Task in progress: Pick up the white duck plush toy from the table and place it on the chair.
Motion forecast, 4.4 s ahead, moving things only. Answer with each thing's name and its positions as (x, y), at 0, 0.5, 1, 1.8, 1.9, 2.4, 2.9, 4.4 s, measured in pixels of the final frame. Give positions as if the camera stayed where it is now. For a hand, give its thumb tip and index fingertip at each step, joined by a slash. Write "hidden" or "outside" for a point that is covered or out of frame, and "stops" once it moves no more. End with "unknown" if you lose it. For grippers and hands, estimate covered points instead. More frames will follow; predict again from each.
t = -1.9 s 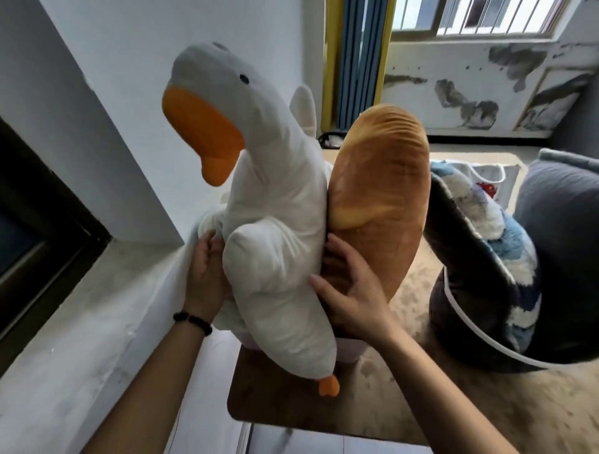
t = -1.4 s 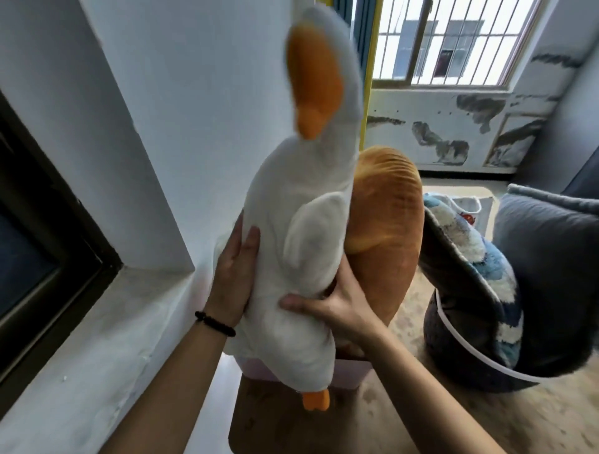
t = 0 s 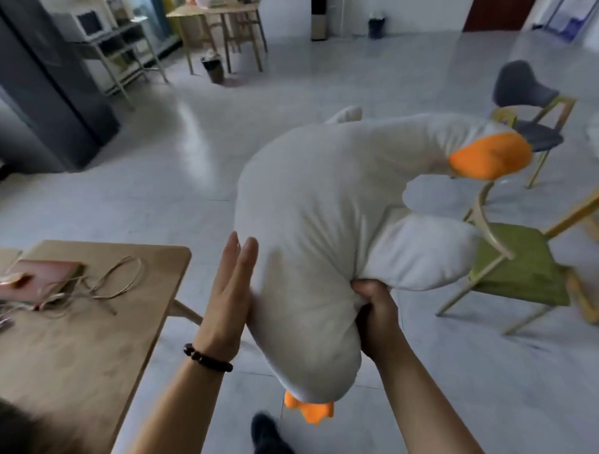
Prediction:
white duck plush toy: (318, 234) (367, 113) (459, 80) (540, 27) (553, 26) (564, 66) (528, 105) (531, 93)
left hand: (250, 240)/(247, 222) (338, 116)/(340, 110) (437, 71)/(437, 69) (514, 26)/(516, 26) (537, 17)/(536, 22) (547, 68)/(549, 66) (518, 105)/(506, 105) (536, 81)/(541, 76)
right hand: (348, 290)/(328, 269) (381, 123)/(380, 131) (473, 95)/(466, 96) (535, 49)/(538, 43) (546, 45)/(556, 43) (554, 90)/(558, 80) (518, 119)/(525, 124) (513, 112)/(527, 119)

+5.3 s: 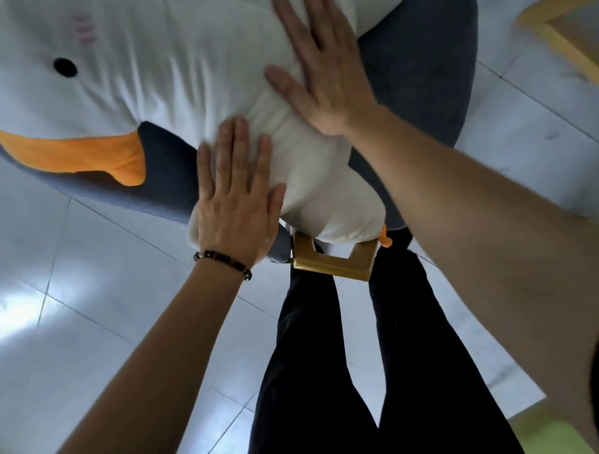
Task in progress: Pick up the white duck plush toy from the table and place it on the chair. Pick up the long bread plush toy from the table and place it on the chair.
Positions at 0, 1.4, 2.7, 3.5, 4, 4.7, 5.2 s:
white duck plush toy: (239, 70) (278, 91) stops
left hand: (281, 181)/(259, 131) (283, 201)/(266, 153) outside outside outside outside outside
right hand: (271, 68)/(289, 9) (330, 222)/(351, 165) unknown

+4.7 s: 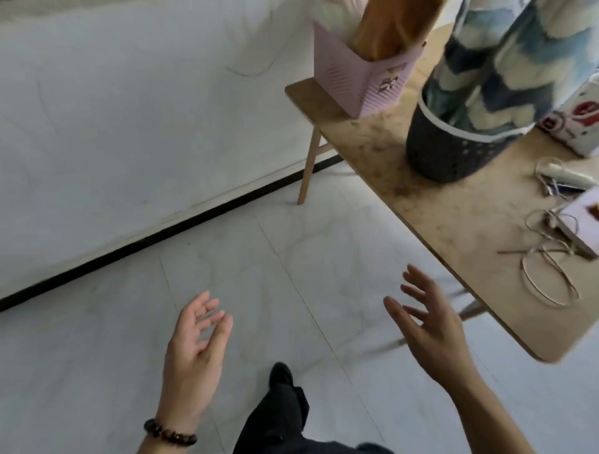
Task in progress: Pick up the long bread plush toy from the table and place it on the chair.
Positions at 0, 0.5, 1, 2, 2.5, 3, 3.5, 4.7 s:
long bread plush toy: (395, 23) (395, 23) (395, 23) outside outside (293, 75) outside hidden
left hand: (226, 316)/(210, 291) (286, 108)/(282, 91) (310, 23)/(310, 10) (331, 43)/(329, 50) outside (299, 32)/(288, 49) outside unknown
right hand: (389, 302)/(407, 266) (374, 135)/(397, 125) (372, 16)/(412, 8) outside outside outside/(196, 52) outside unknown

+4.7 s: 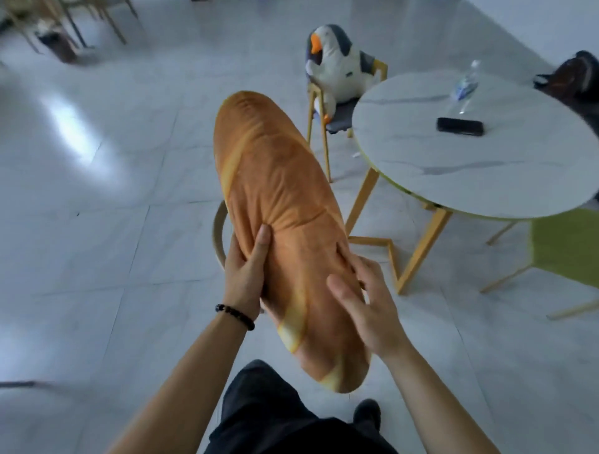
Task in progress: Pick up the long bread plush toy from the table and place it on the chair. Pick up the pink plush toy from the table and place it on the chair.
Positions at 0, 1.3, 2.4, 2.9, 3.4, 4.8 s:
long bread plush toy: (290, 234) (266, 234) hidden hidden hidden (274, 236)
left hand: (271, 225)/(257, 218) (250, 228)/(235, 219) unknown
right hand: (330, 281)/(337, 243) (265, 244)/(276, 245) unknown

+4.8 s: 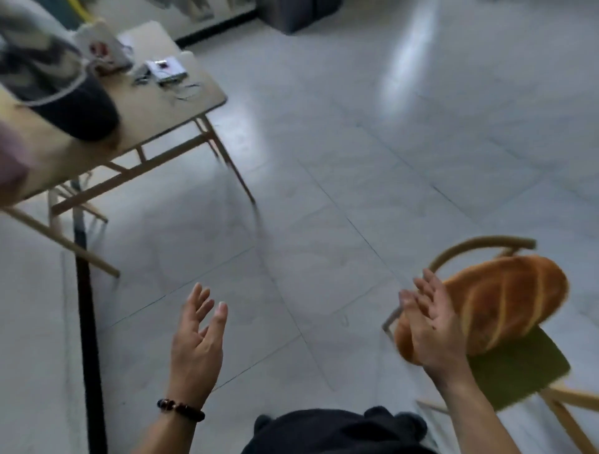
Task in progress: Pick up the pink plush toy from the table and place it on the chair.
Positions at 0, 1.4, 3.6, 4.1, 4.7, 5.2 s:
left hand: (220, 305)/(201, 281) outside outside outside outside unknown
right hand: (403, 292)/(421, 268) outside/(2, 135) outside outside outside unknown

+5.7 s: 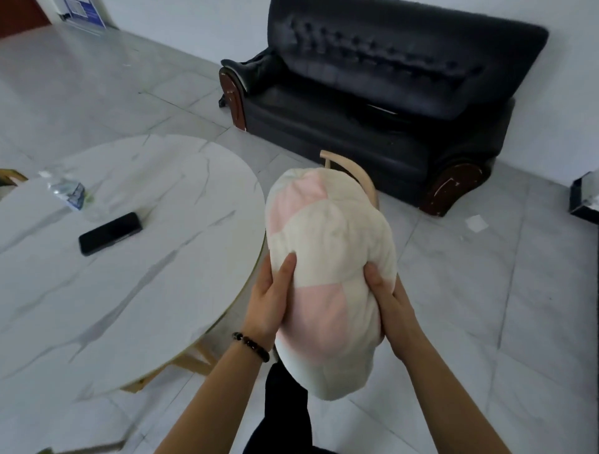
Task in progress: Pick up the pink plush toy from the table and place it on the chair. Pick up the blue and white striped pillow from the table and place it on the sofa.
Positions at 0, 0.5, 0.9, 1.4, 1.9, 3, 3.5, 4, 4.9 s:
pink and white pastel plush toy: (328, 276) (307, 176) (321, 191) (329, 190) (335, 191) (328, 186) (333, 191) (334, 191) (327, 159)
left hand: (293, 252)/(294, 238) (289, 174)/(291, 176) (310, 199)/(302, 203) (311, 207)/(317, 213) (317, 211)/(318, 218) (314, 201)/(303, 215) (349, 218)/(318, 223) (351, 226)/(321, 231) (276, 167)/(264, 160)
right hand: (374, 264)/(368, 247) (324, 169)/(330, 175) (339, 184)/(346, 190) (339, 191)/(353, 186) (349, 191)/(358, 184) (325, 192)/(322, 176) (299, 207)/(291, 193) (319, 198)/(315, 182) (344, 153)/(352, 152)

